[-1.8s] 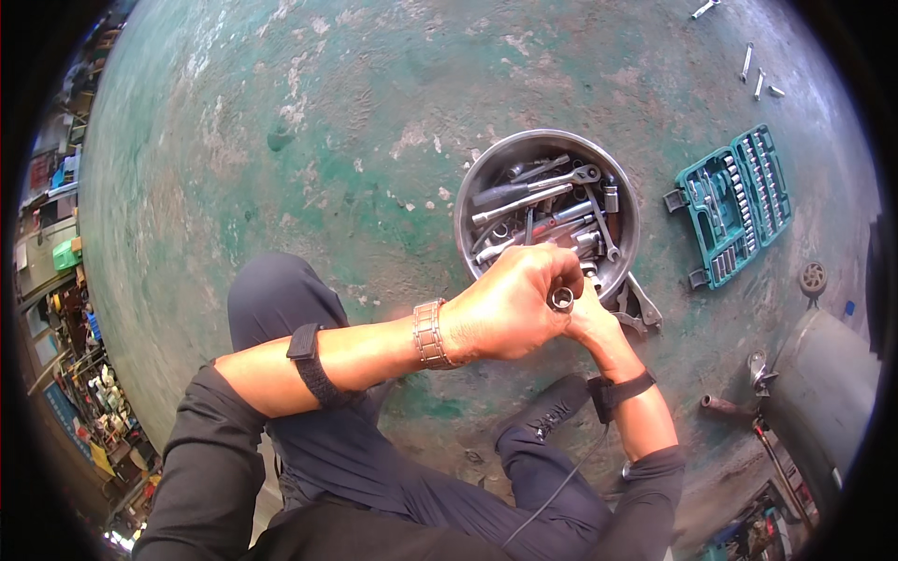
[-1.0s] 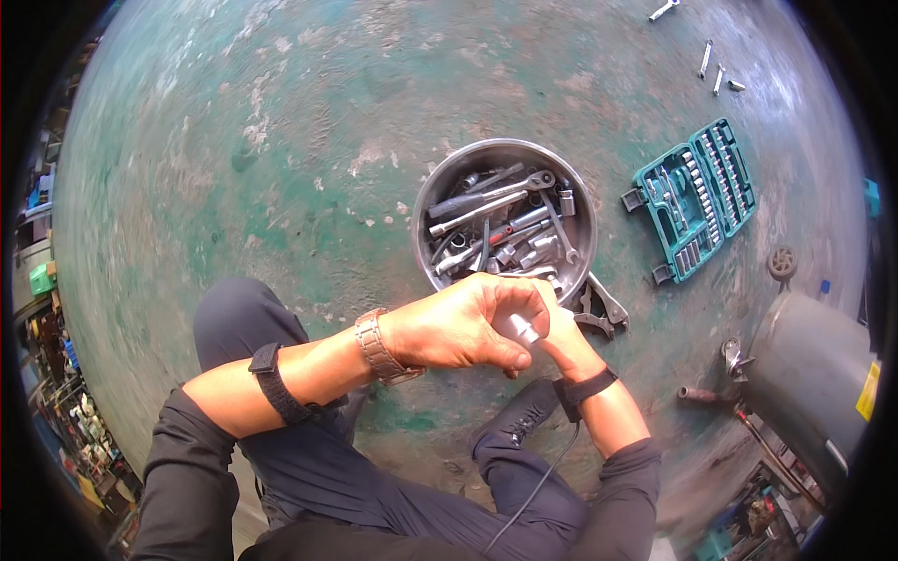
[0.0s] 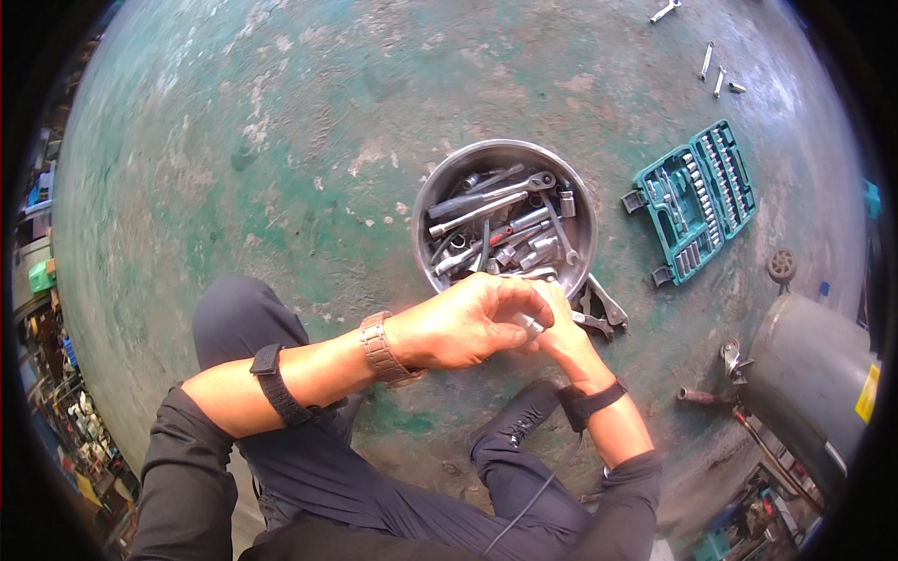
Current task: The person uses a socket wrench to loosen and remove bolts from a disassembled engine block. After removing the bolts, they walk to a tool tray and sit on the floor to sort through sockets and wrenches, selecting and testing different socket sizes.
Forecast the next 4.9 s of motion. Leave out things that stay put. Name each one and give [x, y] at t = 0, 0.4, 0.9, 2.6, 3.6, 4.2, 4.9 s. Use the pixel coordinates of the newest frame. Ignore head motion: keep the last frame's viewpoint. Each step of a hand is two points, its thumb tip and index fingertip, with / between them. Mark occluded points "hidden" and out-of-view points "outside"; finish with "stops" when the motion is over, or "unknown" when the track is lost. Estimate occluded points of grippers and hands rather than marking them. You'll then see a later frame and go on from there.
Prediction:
short chrome socket: [530, 324] [501, 271] [518, 287] [484, 228] [488, 234] stops
steel ratchet wrench: hidden [563, 268] [570, 278] [519, 282] [556, 258] [505, 299] [577, 251]
wide steel socket: hidden [548, 297] [554, 298] [497, 293] [497, 293] hidden hidden
left hand: [531, 339]/[556, 322] [510, 286]/[519, 270] [519, 301]/[533, 283] [499, 233]/[497, 229] [503, 240]/[498, 236] stops
right hand: [507, 323]/[500, 291] [562, 303]/[556, 282] [568, 298]/[548, 278] [518, 300]/[525, 285] [544, 281]/[540, 262] [502, 319]/[496, 302] [574, 269]/[591, 243]

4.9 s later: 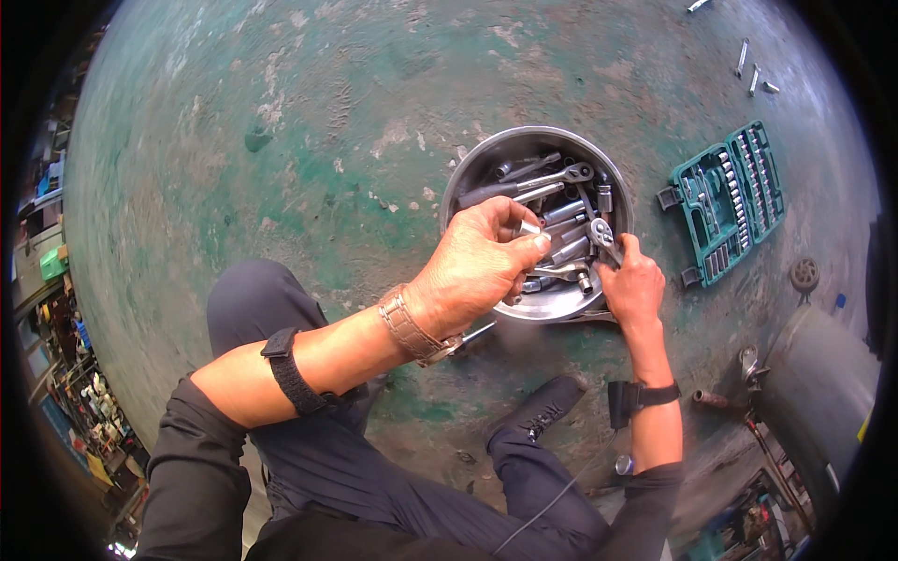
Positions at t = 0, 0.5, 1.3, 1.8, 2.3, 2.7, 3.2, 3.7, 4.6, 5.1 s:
steel ratchet wrench: [609, 247] [618, 218] [576, 253] [570, 247] [587, 225] [592, 222] [610, 220] [590, 235] [574, 224] [595, 220]
right hand: [605, 265]/[623, 239] [623, 228]/[633, 217] [586, 275]/[591, 266] [577, 264]/[580, 249] [585, 242]/[591, 239] [586, 233]/[592, 238] [608, 239]/[606, 236] [596, 257]/[602, 247] [575, 247]/[581, 228] [591, 234]/[585, 237]

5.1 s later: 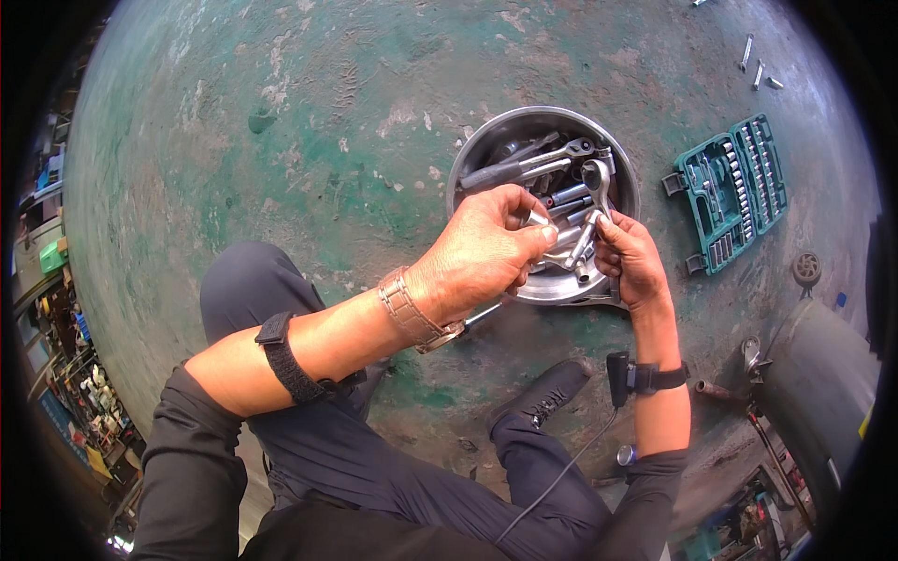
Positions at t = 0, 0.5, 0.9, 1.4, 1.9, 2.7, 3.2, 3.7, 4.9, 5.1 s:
short chrome socket: [539, 220] [539, 224] [543, 241] [543, 244] [546, 246] [540, 241] [542, 241] [542, 239] [538, 239] [536, 228]
steel ratchet wrench: [602, 201] [602, 203] [601, 200] [577, 217] [593, 231] [581, 230] [602, 230] [568, 214] [550, 209] [556, 236]
left hand: [554, 234]/[552, 229] [554, 237]/[552, 232] [556, 257]/[552, 247] [555, 262]/[551, 253] [556, 263]/[554, 250] [550, 258]/[549, 247] [553, 260]/[551, 248] [554, 258]/[550, 248] [555, 253]/[552, 243] [552, 243]/[550, 235]
right hand: [599, 214]/[592, 217] [602, 213]/[589, 217] [600, 218]/[583, 217] [573, 241]/[573, 237] [603, 250]/[603, 240] [605, 252]/[600, 244] [612, 251]/[615, 240] [586, 239]/[572, 218] [579, 236]/[563, 213] [575, 248]/[559, 232]

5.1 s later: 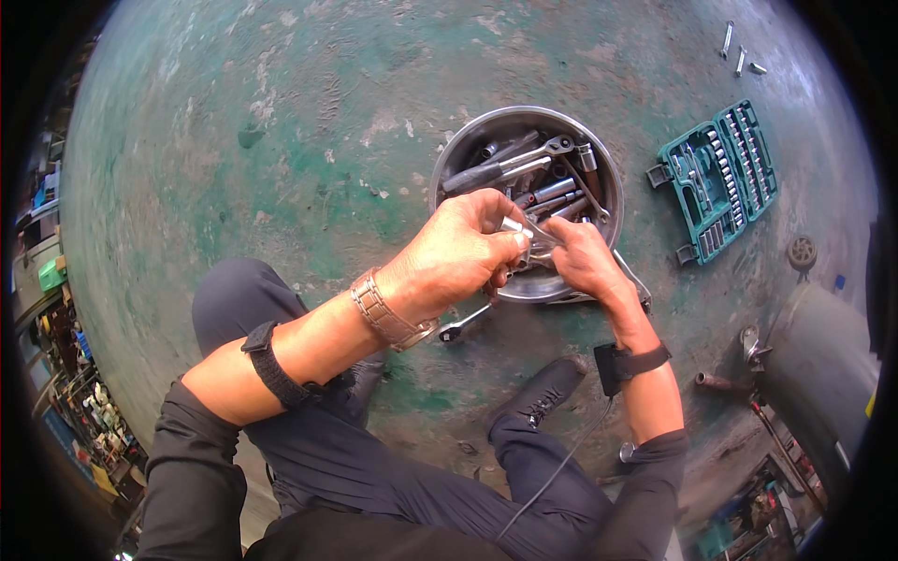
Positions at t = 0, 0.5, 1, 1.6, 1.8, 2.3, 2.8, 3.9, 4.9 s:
steel ratchet wrench: [542, 234] [532, 181] [536, 231] [518, 271] [522, 272] [589, 193] [543, 218] [575, 202] [619, 192]
deep steel socket: hidden hidden hidden hidden hidden hidden hidden [568, 218] [596, 195]
right hand: [561, 245]/[544, 231] [567, 201]/[549, 182] [549, 238]/[543, 228] [545, 284]/[524, 272] [552, 280]/[533, 270] [592, 214]/[590, 204] [543, 240]/[553, 229] [553, 233]/[549, 215] [601, 203]/[599, 197]

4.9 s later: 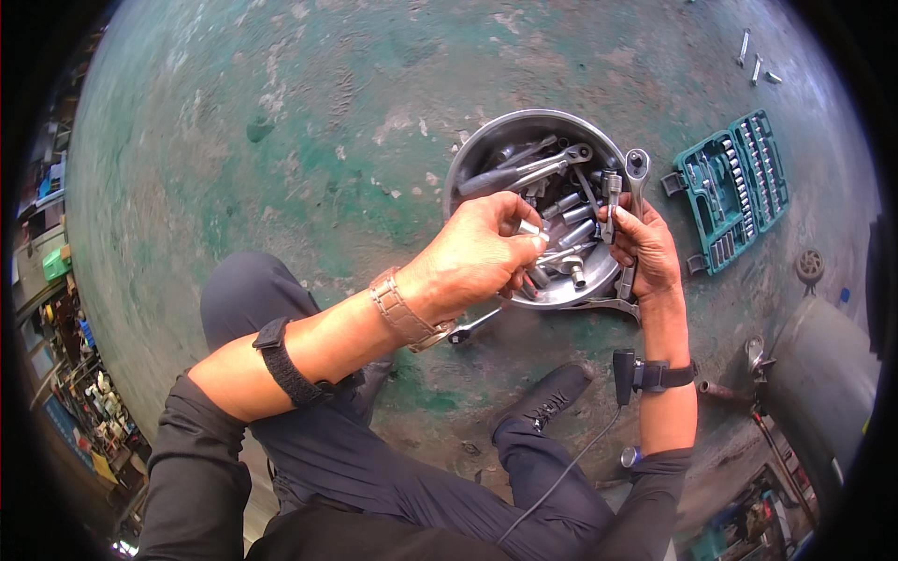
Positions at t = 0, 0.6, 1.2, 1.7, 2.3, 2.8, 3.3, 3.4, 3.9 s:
short chrome socket: [530, 229] [526, 228] [520, 234] [530, 234] [535, 248] stops
steel ratchet wrench: [636, 201] [629, 202] [605, 206] [574, 219] [607, 189] [570, 188] [558, 191] stops
deep steel socket: [612, 203] [604, 214] [576, 234] hidden hidden hidden hidden hidden hidden
left hand: [545, 242]/[540, 235] [541, 239]/[536, 235] [544, 248]/[537, 241] [558, 241]/[545, 236] [557, 262]/[546, 252] [552, 269]/[539, 257] [552, 260]/[539, 249] stops
right hand: [617, 211]/[615, 205] [611, 211]/[606, 204] [586, 231]/[583, 221] [559, 250]/[551, 244] [589, 199]/[587, 198] [576, 203]/[582, 199] [575, 203]/[575, 200] stops

